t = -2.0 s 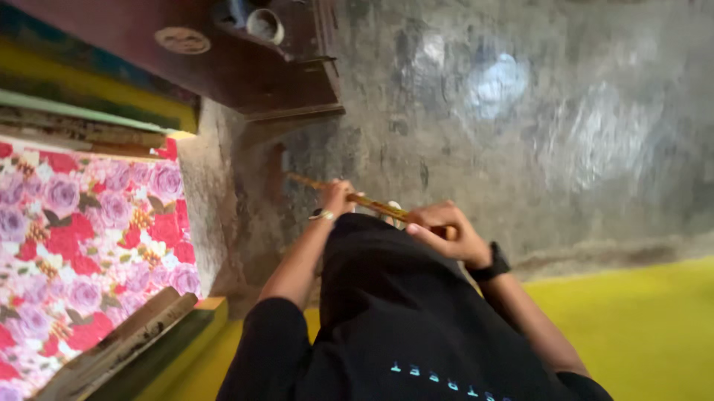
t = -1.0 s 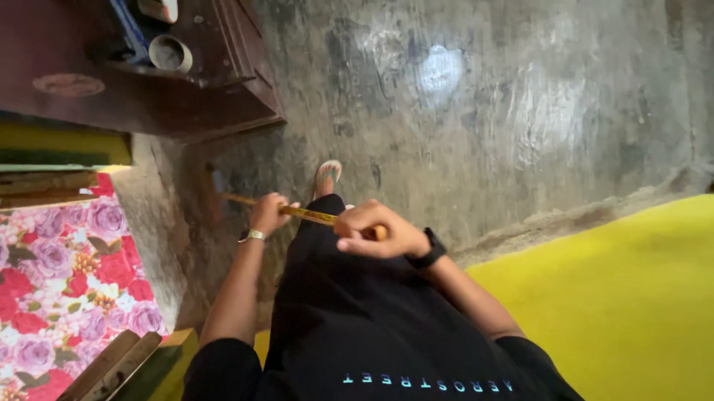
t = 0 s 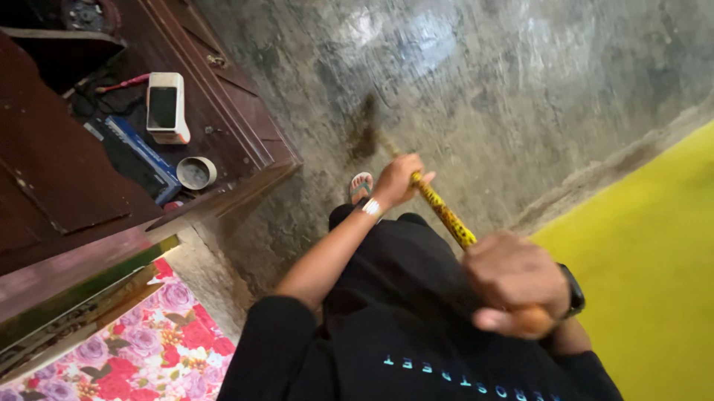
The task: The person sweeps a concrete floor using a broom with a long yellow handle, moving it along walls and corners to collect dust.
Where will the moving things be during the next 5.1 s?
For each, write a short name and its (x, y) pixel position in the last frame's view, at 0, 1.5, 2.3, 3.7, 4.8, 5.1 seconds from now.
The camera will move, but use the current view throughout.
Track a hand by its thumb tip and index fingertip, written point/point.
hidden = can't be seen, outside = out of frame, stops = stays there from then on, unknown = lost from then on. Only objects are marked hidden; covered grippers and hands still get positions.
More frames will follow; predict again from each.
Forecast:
broom with long yellow patterned handle: (426, 190) (451, 181) (412, 178) (437, 86) (509, 20) (455, 40)
left hand: (432, 177)/(414, 177) (450, 169)/(447, 161) (399, 177)/(389, 177) (442, 93)/(426, 94) (499, 36)/(480, 46) (431, 67)/(413, 77)
right hand: (467, 310)/(503, 304) (453, 228)/(487, 242) (475, 214)/(505, 225) (443, 132)/(476, 121) (548, 20)/outside (582, 1)/outside

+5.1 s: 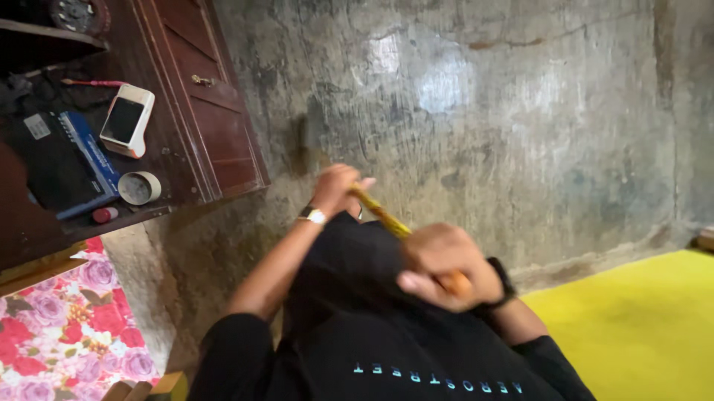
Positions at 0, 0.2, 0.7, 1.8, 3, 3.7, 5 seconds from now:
broom with long yellow patterned handle: (366, 198) (344, 189) (420, 182) (431, 188) (428, 200) (425, 186) (373, 33)
left hand: (368, 184)/(350, 186) (341, 179)/(328, 180) (440, 178)/(426, 174) (443, 185)/(431, 180) (436, 184)/(421, 182) (432, 184)/(425, 175) (391, 71)/(387, 62)
right hand: (401, 278)/(437, 278) (379, 230)/(413, 234) (373, 254)/(413, 251) (393, 258)/(430, 261) (414, 301)/(459, 297) (415, 231)/(448, 243) outside/(381, 0)

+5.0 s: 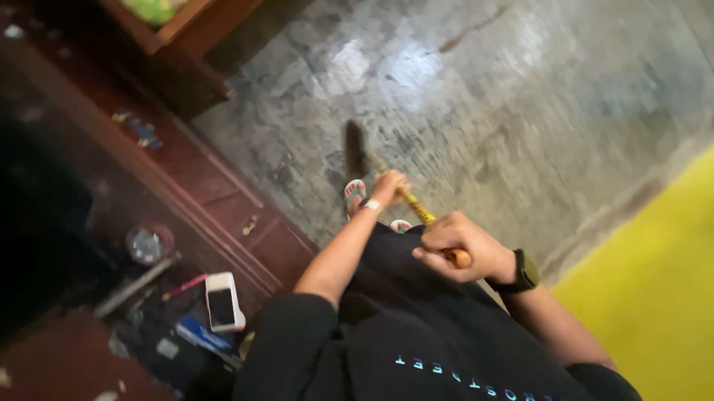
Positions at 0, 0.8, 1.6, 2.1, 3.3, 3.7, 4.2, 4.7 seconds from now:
broom with long yellow patterned handle: (409, 198) (326, 194) (440, 180) (339, 190) (338, 193) (432, 181) (355, 194) (406, 176)
left hand: (418, 181)/(410, 175) (325, 186)/(313, 192) (452, 171)/(438, 166) (337, 184)/(328, 186) (337, 184)/(325, 187) (448, 179)/(434, 175) (362, 183)/(347, 189) (418, 170)/(404, 163)
right hand: (419, 256)/(451, 254) (362, 224)/(394, 219) (420, 262)/(461, 259) (377, 221)/(406, 223) (376, 228)/(402, 232) (394, 236)/(415, 238) (393, 249)/(427, 248) (405, 217)/(438, 224)

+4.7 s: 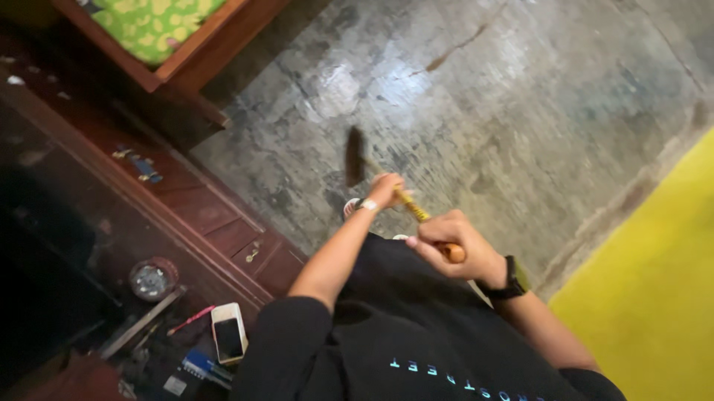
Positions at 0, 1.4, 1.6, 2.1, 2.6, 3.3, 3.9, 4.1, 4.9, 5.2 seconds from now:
broom with long yellow patterned handle: (407, 200) (427, 194) (414, 207) (324, 209) (407, 179) (297, 180) (452, 77) (456, 64) outside outside
left hand: (417, 191)/(404, 185) (441, 188)/(430, 184) (429, 197)/(414, 195) (327, 198)/(318, 204) (428, 173)/(418, 173) (305, 173)/(295, 182) (465, 102)/(455, 100) (462, 92)/(446, 95) outside/(325, 2) outside
right hand: (411, 244)/(443, 249) (404, 252)/(433, 255) (412, 291)/(453, 285) (355, 231)/(385, 230) (364, 231)/(388, 231) (327, 202)/(359, 188) (413, 102)/(440, 94) (476, 72)/(509, 59) outside outside

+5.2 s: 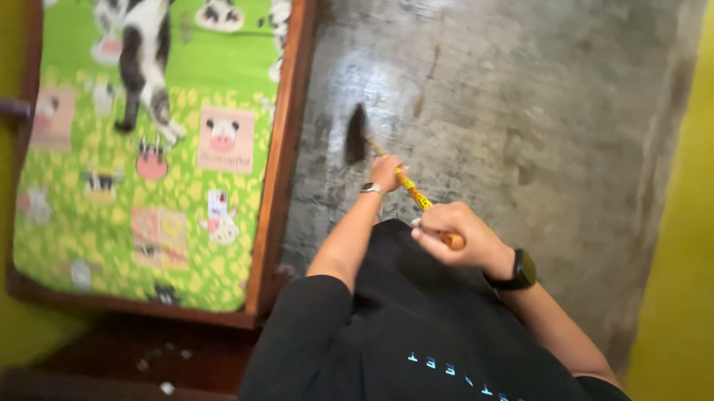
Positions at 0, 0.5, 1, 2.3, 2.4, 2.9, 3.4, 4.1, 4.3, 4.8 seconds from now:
broom with long yellow patterned handle: (405, 180) (486, 214) (515, 393) (448, 351) (448, 321) outside (438, 359) outside outside (455, 331)
left hand: (412, 167)/(403, 167) (489, 201)/(473, 197) (478, 333)/(489, 333) (420, 323)/(421, 313) (425, 291)/(423, 278) (417, 388)/(421, 372) (416, 328)/(414, 317) (406, 390)/(416, 386) outside (434, 292)/(434, 284)
right hand: (417, 233)/(446, 235) (474, 301)/(508, 314) outside outside outside outside outside outside outside outside

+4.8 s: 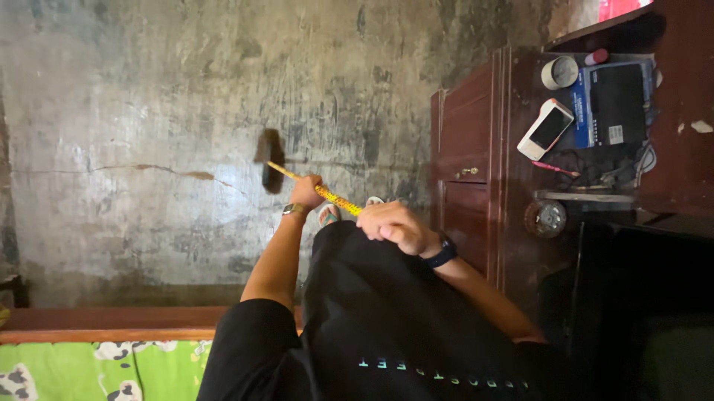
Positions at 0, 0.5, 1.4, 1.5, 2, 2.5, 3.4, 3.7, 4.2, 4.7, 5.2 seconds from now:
broom with long yellow patterned handle: (328, 195) (465, 195) (403, 185) (422, 173) (454, 107) (316, 74) (356, 59) (312, 46) (424, 49) (309, 50) (400, 49)
left hand: (330, 186)/(323, 186) (460, 195)/(458, 178) (392, 169)/(378, 178) (409, 160)/(397, 170) (468, 123)/(450, 127) (323, 91)/(316, 94) (371, 91)/(364, 95) (323, 83)/(316, 85) (439, 86)/(428, 87) (316, 85)/(312, 85) (405, 93)/(397, 93)
right hand: (385, 228)/(384, 236) (516, 232)/(524, 245) (523, 226)/(513, 234) (558, 214)/(541, 226) (456, 101)/(475, 116) (359, 65)/(373, 75) (353, 17)/(375, 18) outside/(366, 14) outside/(441, 8) (347, 4)/(351, 20) outside

